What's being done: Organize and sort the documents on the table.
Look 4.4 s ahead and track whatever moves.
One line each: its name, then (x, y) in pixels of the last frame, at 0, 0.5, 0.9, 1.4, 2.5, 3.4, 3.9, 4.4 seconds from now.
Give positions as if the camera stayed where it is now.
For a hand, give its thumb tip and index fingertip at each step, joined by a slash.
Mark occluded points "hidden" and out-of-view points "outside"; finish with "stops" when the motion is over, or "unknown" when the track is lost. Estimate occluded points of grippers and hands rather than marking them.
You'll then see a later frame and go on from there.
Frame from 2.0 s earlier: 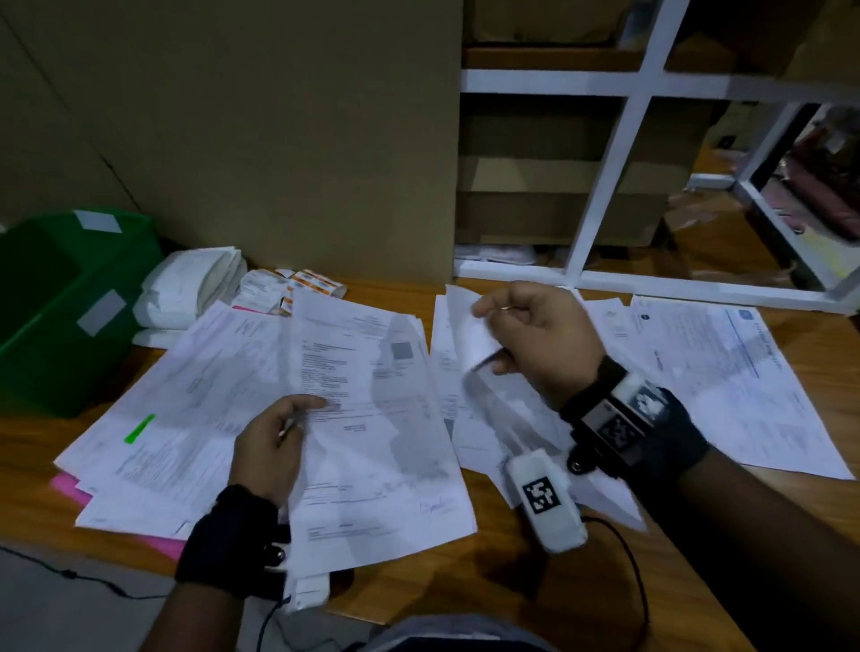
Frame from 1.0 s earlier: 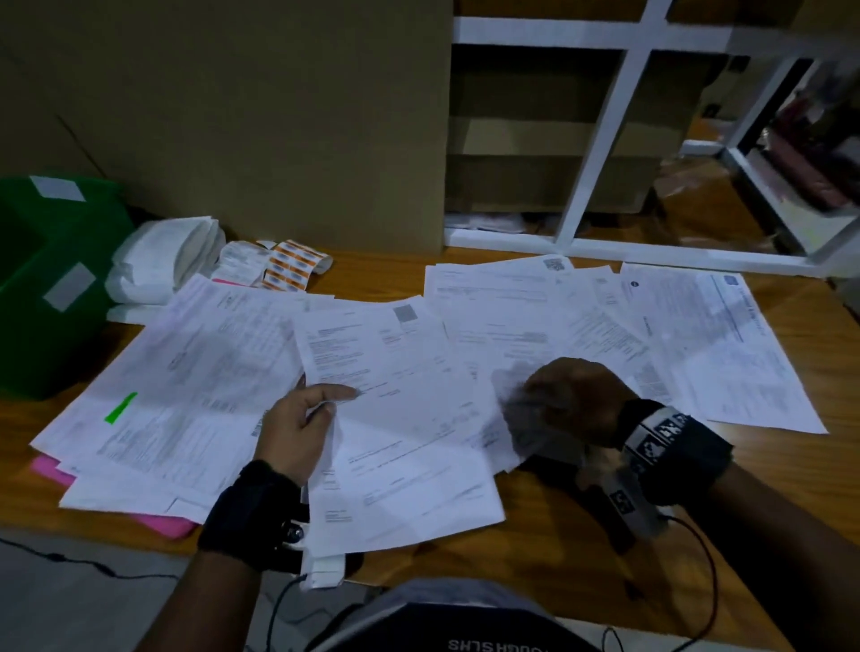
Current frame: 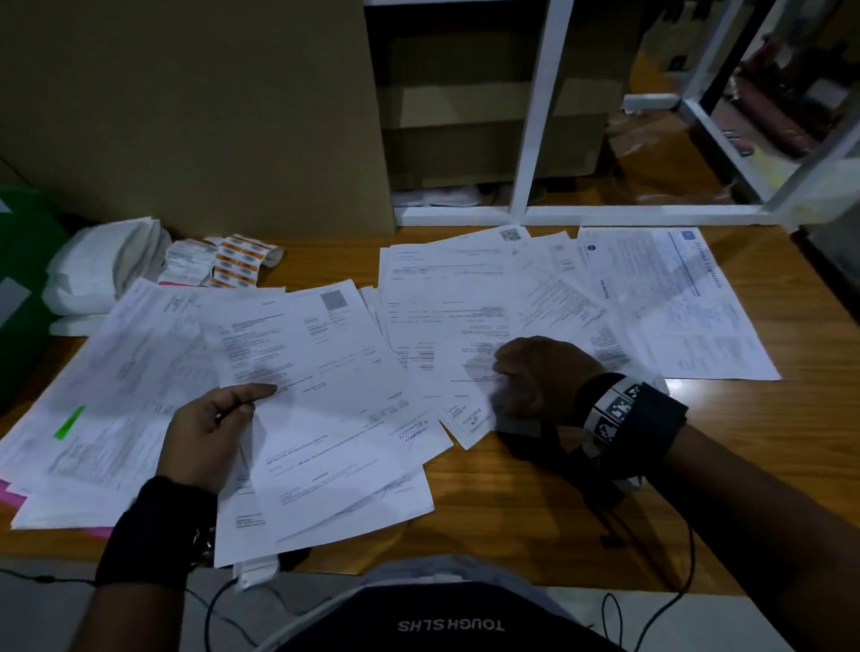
bundle of printed invoices: (325, 437) (323, 417) (330, 426) (337, 427) (314, 434) (331, 438) (340, 434) (346, 436)
invoice sheet with QR code: (325, 406) (301, 391) hidden hidden hidden hidden hidden hidden
invoice sheet with QR code: (454, 336) (453, 325) (356, 409) (331, 414) (291, 406) hidden hidden hidden
white sheet with small barcode: hidden (419, 314) (419, 314) (419, 314) (419, 314) (274, 403) (302, 419) (326, 427)
printed form with barcode: hidden hidden hidden (561, 320) (561, 320) (561, 320) (561, 320) (504, 334)
left hand: (245, 408)/(272, 392) (236, 408)/(260, 385) (251, 381)/(276, 387) (259, 401)/(261, 403) (222, 415)/(240, 389) (263, 393)/(267, 394) (242, 406)/(225, 437) (255, 413)/(216, 379)
right hand: (499, 409)/(502, 378) (489, 287)/(506, 315) (325, 322)/(297, 311) (373, 351)/(353, 338) (507, 396)/(499, 383) (255, 363)/(261, 332) (505, 322)/(506, 310) (570, 321)/(619, 298)

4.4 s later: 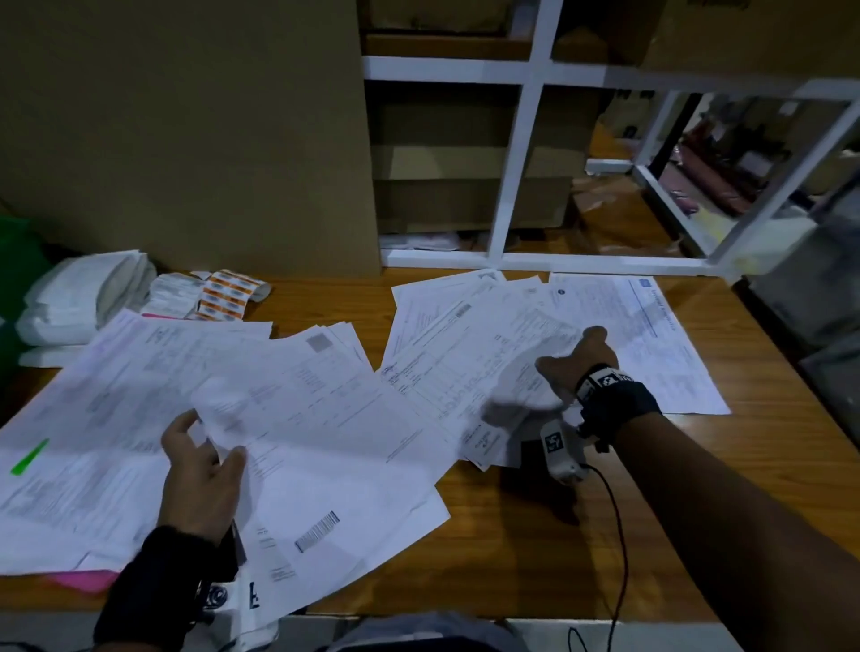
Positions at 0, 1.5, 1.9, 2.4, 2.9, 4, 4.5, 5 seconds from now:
bundle of printed invoices: (329, 470) (314, 451) (336, 459) (322, 397) (334, 326) (255, 407) (158, 430) hidden
printed form with barcode: (484, 370) (350, 407) (336, 457) (314, 411) (329, 340) (247, 409) (149, 431) (141, 434)
left hand: (238, 447)/(200, 412) (222, 411)/(259, 415) (281, 441)/(248, 388) (274, 414)/(282, 401) (295, 381)/(308, 356) (182, 447)/(180, 417) (56, 459)/(70, 432) (221, 407)/(230, 389)
right hand: (544, 359)/(587, 339) (415, 324)/(404, 321) (391, 365)/(387, 332) (374, 360)/(412, 309) (383, 338)/(404, 284) (322, 390)/(305, 373) (219, 438)/(207, 407) (309, 412)/(316, 396)

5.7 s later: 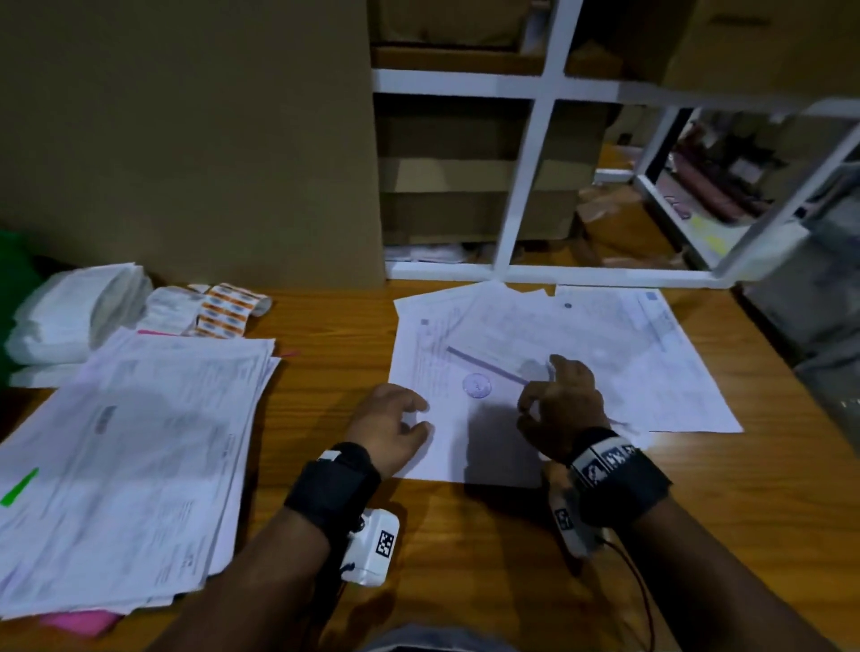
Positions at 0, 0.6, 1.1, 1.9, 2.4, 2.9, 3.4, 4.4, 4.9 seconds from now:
faintly printed white sheet: (537, 343) (443, 384) (436, 398) (392, 414) (189, 416) (177, 448) stops
sheet with round purple stamp: (470, 390) (470, 390) (470, 390) (470, 390) (470, 390) (470, 390) (470, 390) (458, 399) (452, 415)
white sheet with printed table: hidden hidden hidden hidden hidden hidden hidden (393, 362) (378, 403)
left hand: (426, 426)/(427, 413) (418, 385)/(373, 334) (381, 416)/(326, 338) (326, 408)/(356, 384) (116, 488)/(126, 475) (127, 496)/(113, 490) (351, 417)/(346, 398) (393, 425)/(385, 416) (345, 429)/(356, 402)
right hand: (522, 424)/(524, 417) (414, 462)/(405, 420) (441, 499)/(437, 501) (457, 433)/(450, 421) (282, 407)/(263, 396) (262, 452)/(262, 428) (434, 420)/(439, 416) (491, 426)/(491, 434) (513, 429)/(517, 415)

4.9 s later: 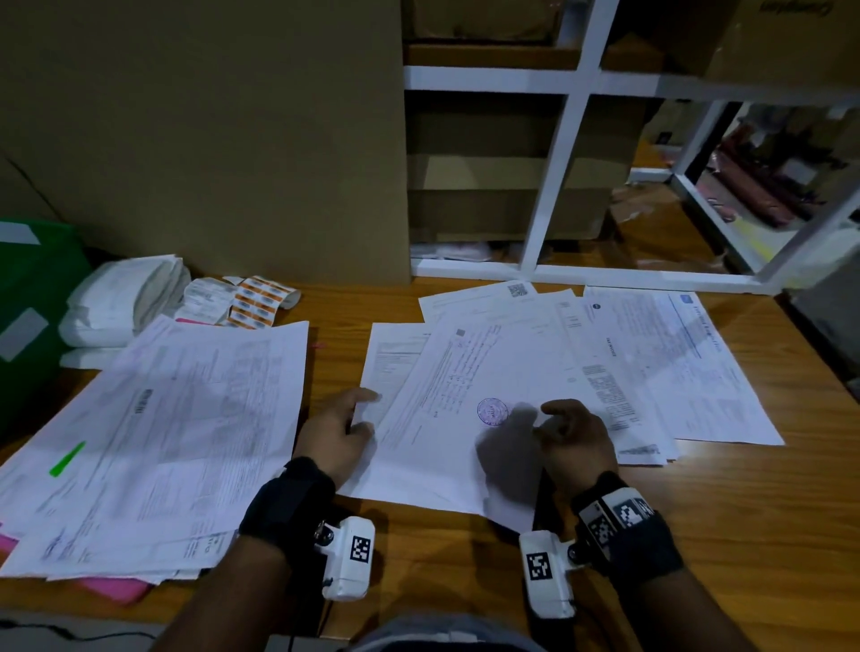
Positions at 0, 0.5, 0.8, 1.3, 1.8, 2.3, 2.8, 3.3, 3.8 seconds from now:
sheet with round purple stamp: (473, 410) (490, 406) (522, 425) (500, 424) (407, 404) (213, 437) (216, 429) stops
white sheet with printed table: (400, 397) (409, 405) (428, 415) (415, 413) (400, 412) hidden hidden hidden hidden
pale sheet with corner QR code: (477, 302) (477, 302) (477, 302) (477, 302) (477, 302) (477, 302) (477, 302) (503, 372) (484, 377)
left hand: (367, 420)/(379, 395) (407, 431)/(412, 416) (380, 429)/(398, 412) (376, 432)/(404, 416) (344, 424)/(373, 402) (123, 463)/(127, 442) (387, 417)/(392, 406) (468, 413)/(466, 404) (433, 413)/(436, 403)
right hand: (536, 429)/(540, 415) (545, 443)/(544, 421) (594, 456)/(575, 426) (570, 452)/(547, 431) (450, 426)/(449, 405) (276, 434)/(270, 409) (469, 402)/(474, 387) (563, 407)/(586, 378) (565, 418)/(546, 403)

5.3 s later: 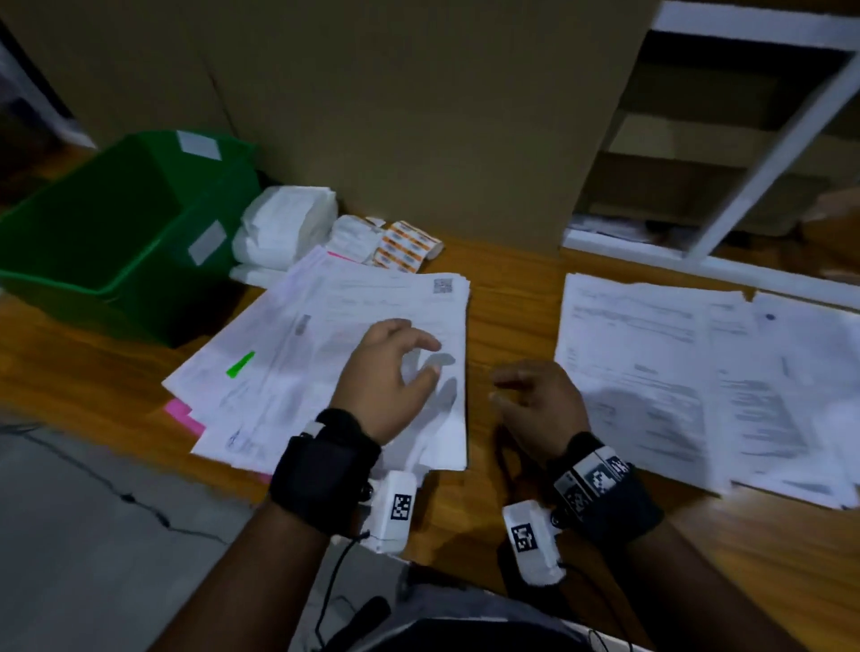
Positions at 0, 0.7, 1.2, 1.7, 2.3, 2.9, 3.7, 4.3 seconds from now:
thin stack of printed papers: (638, 376) (638, 376) (649, 368) (656, 354) (664, 357) (640, 463) (657, 467) (651, 465)
invoice page with large QR code: hidden hidden hidden hidden (652, 350) (631, 462) (665, 480) (659, 479)
left hand: (433, 367)/(438, 350) (593, 394)/(570, 370) (611, 402)/(564, 358) (574, 340)/(585, 305) (559, 318)/(527, 290) (589, 401)/(561, 364) (631, 417)/(614, 406) (609, 395)/(597, 417)
right hand: (491, 397)/(488, 382) (675, 439)/(671, 422) (672, 450)/(667, 442) (695, 417)/(690, 401) (753, 326)/(747, 310) (695, 452)/(680, 434) (662, 408)/(680, 384) (633, 421)/(641, 406)

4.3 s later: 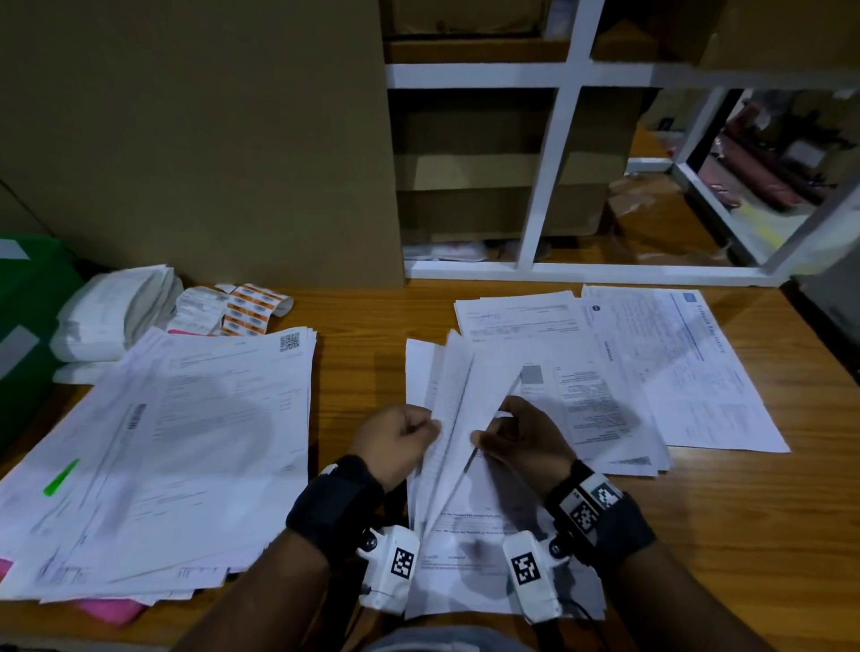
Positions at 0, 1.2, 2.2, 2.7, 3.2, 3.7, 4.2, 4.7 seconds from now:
thin stack of printed papers: (470, 484) (453, 477) (449, 538) stops
invoice page with large QR code: (504, 491) (530, 478) (559, 468) (508, 436) (483, 455) (497, 414) (420, 478) (407, 470)
page with dense number table: hidden (452, 453) (446, 419) (415, 462) (411, 458) (391, 415) (381, 374) (304, 355)
left hand: (441, 420)/(441, 442) (397, 404)/(395, 366) (395, 399)/(397, 401) (383, 400)/(368, 375) (404, 426)/(394, 419) (364, 362)/(381, 399) (358, 415)/(357, 409) (272, 366)/(273, 368)
right hand: (474, 439)/(482, 422) (540, 419)/(523, 400) (520, 414)/(499, 340) (479, 449)/(434, 382) (489, 513)/(419, 464) (497, 493)/(481, 488) (401, 464)/(398, 439) (470, 426)/(455, 424)

